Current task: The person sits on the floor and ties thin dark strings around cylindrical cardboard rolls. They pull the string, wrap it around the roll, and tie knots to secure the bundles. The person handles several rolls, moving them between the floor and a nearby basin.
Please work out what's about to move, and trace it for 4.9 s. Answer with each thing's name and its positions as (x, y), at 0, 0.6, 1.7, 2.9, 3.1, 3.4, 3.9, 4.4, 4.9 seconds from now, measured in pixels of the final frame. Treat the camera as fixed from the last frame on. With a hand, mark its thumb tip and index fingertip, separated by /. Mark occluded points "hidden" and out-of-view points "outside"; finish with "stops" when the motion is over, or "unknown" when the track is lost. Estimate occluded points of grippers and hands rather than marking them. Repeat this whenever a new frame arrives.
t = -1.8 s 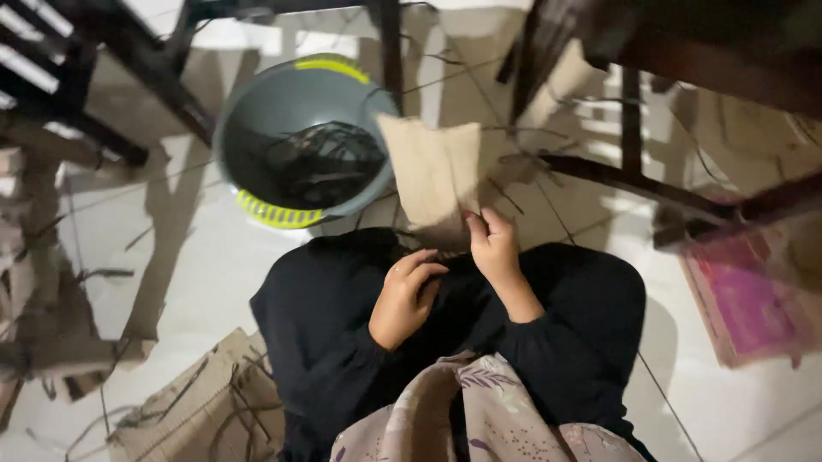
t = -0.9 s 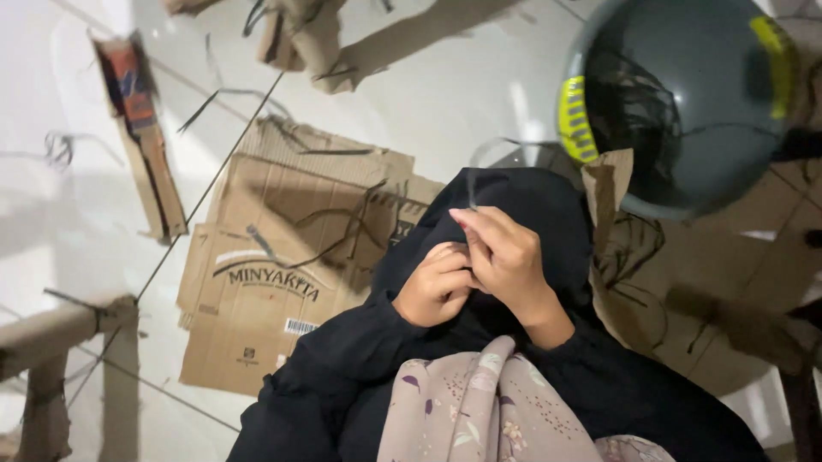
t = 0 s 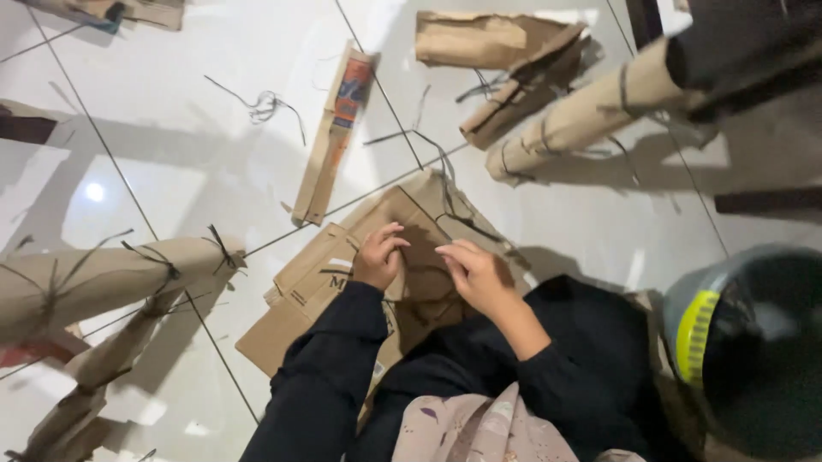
long curled cardboard strip with orange and blue print: (334, 135) (334, 135) (333, 137) (606, 266) (749, 389) outside outside outside outside
thin dark string: (417, 244) hidden hidden (470, 224) (605, 341) outside hidden hidden hidden
left hand: (392, 247)/(405, 245) (408, 244)/(402, 218) (377, 199)/(371, 197) (438, 255)/(438, 252) (582, 314)/(584, 324) outside outside outside outside
right hand: (442, 259)/(434, 252) (374, 175)/(366, 155) (326, 144)/(331, 159) (569, 300)/(568, 287) (692, 410)/(680, 396) outside outside outside outside

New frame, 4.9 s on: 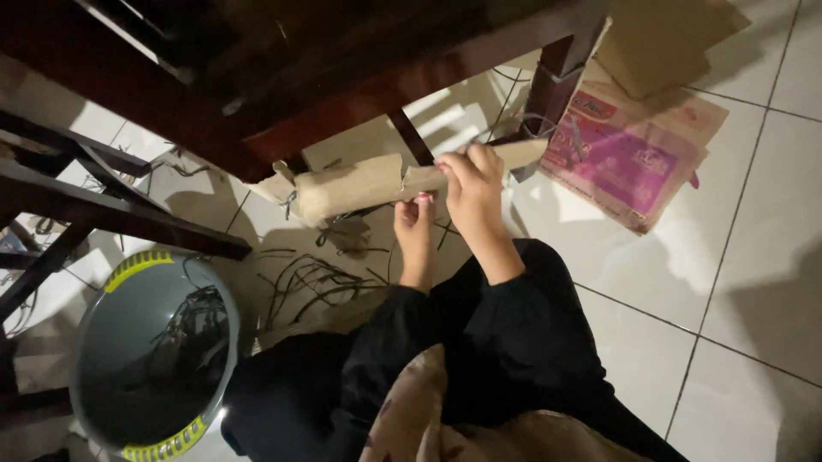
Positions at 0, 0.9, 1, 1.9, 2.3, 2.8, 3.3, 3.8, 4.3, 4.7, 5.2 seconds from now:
long curled cardboard strip with orange and blue print: (417, 180) (434, 175) (434, 168) (407, 225) (388, 242) (385, 238) (385, 238) (383, 237) (387, 234) (392, 231) (395, 233)
thin dark string: hidden hidden hidden (417, 221) (405, 244) (407, 247) (412, 241) (422, 247) (423, 240) (425, 237) (426, 231)
left hand: (424, 193)/(422, 200) (417, 190)/(407, 188) (411, 190)/(389, 174) (359, 246)/(357, 220) (372, 258)/(357, 233) (409, 261)/(417, 260) (427, 270)/(427, 269) (438, 272)/(439, 270) (436, 272)/(437, 270) (424, 266)/(429, 268) (425, 254)/(429, 254)
right hand: (440, 161)/(438, 162) (433, 155)/(434, 148) (440, 178)/(437, 144) (433, 223)/(432, 218) (381, 299)/(391, 211) (405, 243)/(398, 214) (400, 222)/(402, 196) (407, 210)/(402, 203) (406, 203)/(411, 206) (416, 204)/(420, 207) (414, 201)/(433, 216)

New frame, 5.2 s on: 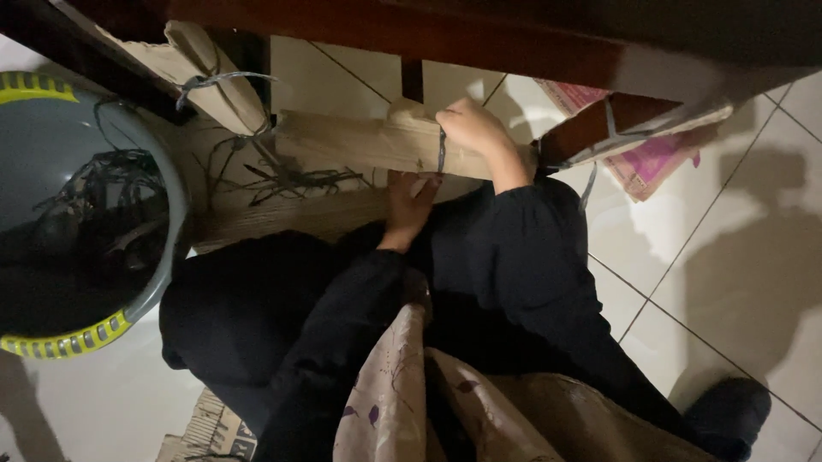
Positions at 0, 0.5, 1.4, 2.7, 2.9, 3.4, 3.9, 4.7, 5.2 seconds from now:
left hand: (438, 178)/(442, 179) (435, 177)/(438, 184) (421, 197)/(425, 199) (443, 157)/(441, 152) (436, 150)/(439, 147) (451, 174)/(442, 156) (426, 144)/(419, 154) (411, 105)/(418, 128) (440, 128)/(441, 147)
right hand: (434, 110)/(452, 135) (434, 120)/(444, 139) (444, 179)/(435, 188) (446, 152)/(458, 145) (446, 148)/(445, 148) (444, 154)/(444, 155) (441, 164)/(449, 171) (439, 180)/(441, 189) (443, 177)/(446, 188)

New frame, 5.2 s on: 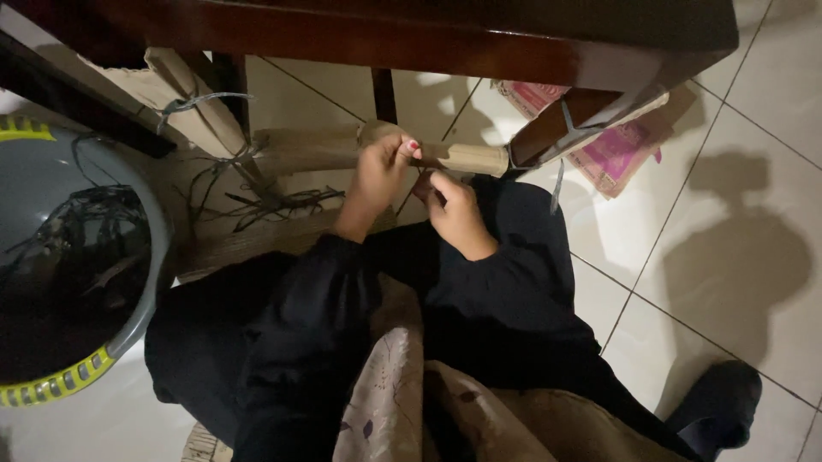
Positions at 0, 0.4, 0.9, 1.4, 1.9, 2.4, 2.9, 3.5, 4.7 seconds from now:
thin dark string: (421, 163) (424, 163) (422, 146) (415, 151) stops
left hand: (416, 138)/(418, 157) (428, 157)/(430, 160) (418, 153)/(424, 149) (416, 135)/(415, 138) (423, 152)/(413, 153) (411, 163)/(406, 127) (407, 165)/(400, 135) (410, 166)/(408, 128) (408, 161)/(410, 144)
right hand: (422, 184)/(427, 195) (432, 169)/(433, 178) (428, 157)/(444, 135) (422, 154)/(420, 151) (426, 154)/(425, 152) (425, 150)/(423, 153) (427, 158)/(421, 161) (423, 160)/(420, 160) (417, 163)/(414, 156)

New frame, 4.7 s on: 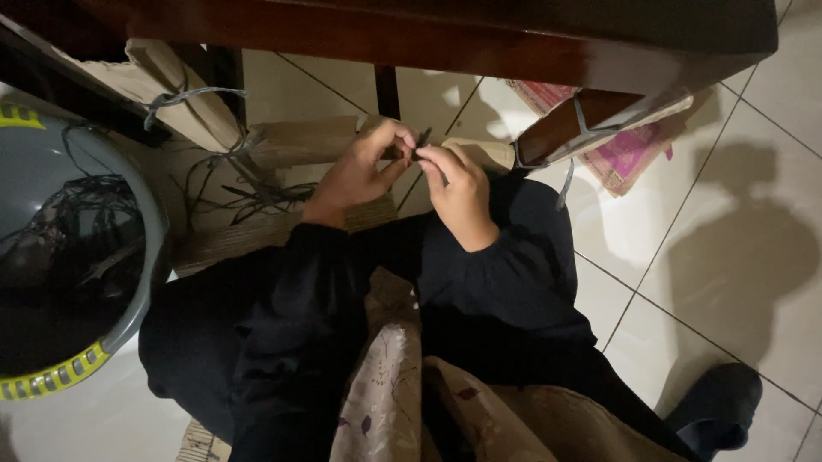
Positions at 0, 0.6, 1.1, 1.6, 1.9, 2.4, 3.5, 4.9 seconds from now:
thin dark string: hidden hidden hidden hidden hidden hidden (363, 203) (366, 137)
left hand: (411, 158)/(414, 141) (415, 159)/(408, 156) (403, 164)/(400, 157) (402, 147)/(393, 144) (386, 142)/(385, 136) (301, 235)/(311, 225) (353, 205)/(361, 194) (367, 148)/(360, 114)
right hand: (421, 160)/(418, 153) (424, 153)/(423, 151) (429, 154)/(426, 150) (432, 169)/(427, 167) (418, 179)/(430, 173) (346, 210)/(347, 207) (379, 195)/(372, 187) (366, 169)/(361, 167)

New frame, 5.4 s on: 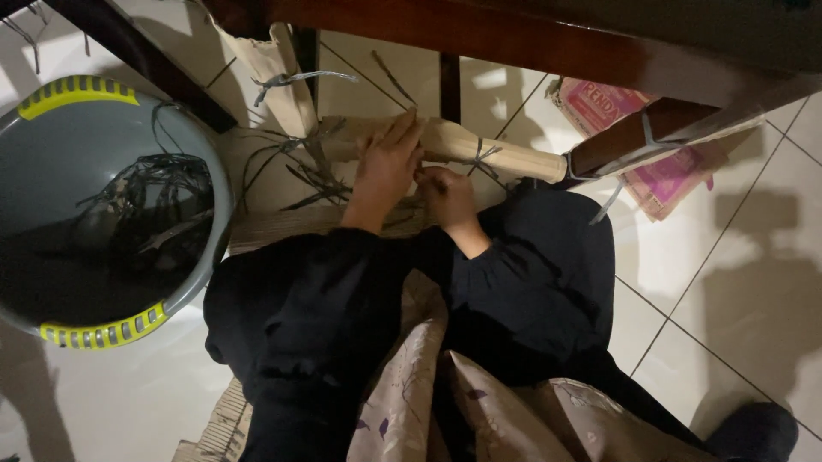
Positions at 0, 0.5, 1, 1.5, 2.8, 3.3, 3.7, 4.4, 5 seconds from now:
thin dark string: (414, 122) (418, 157) (417, 159) (407, 159) (423, 159) (428, 140) (422, 144) (422, 136) (422, 124)
left hand: (421, 146)/(425, 120) (416, 128)/(396, 151) (399, 150)/(395, 147) (399, 154)/(392, 151) (431, 139)/(426, 131) (424, 136)/(419, 128) (424, 138)/(425, 139) (412, 125)/(416, 135) (418, 113)/(419, 116)
right hand: (420, 176)/(416, 174) (420, 180)/(413, 180) (413, 184)/(410, 185) (395, 180)/(395, 161) (422, 177)/(428, 166) (439, 151)/(438, 154) (430, 133)/(425, 139) (425, 140)/(426, 132) (410, 142)/(415, 134)

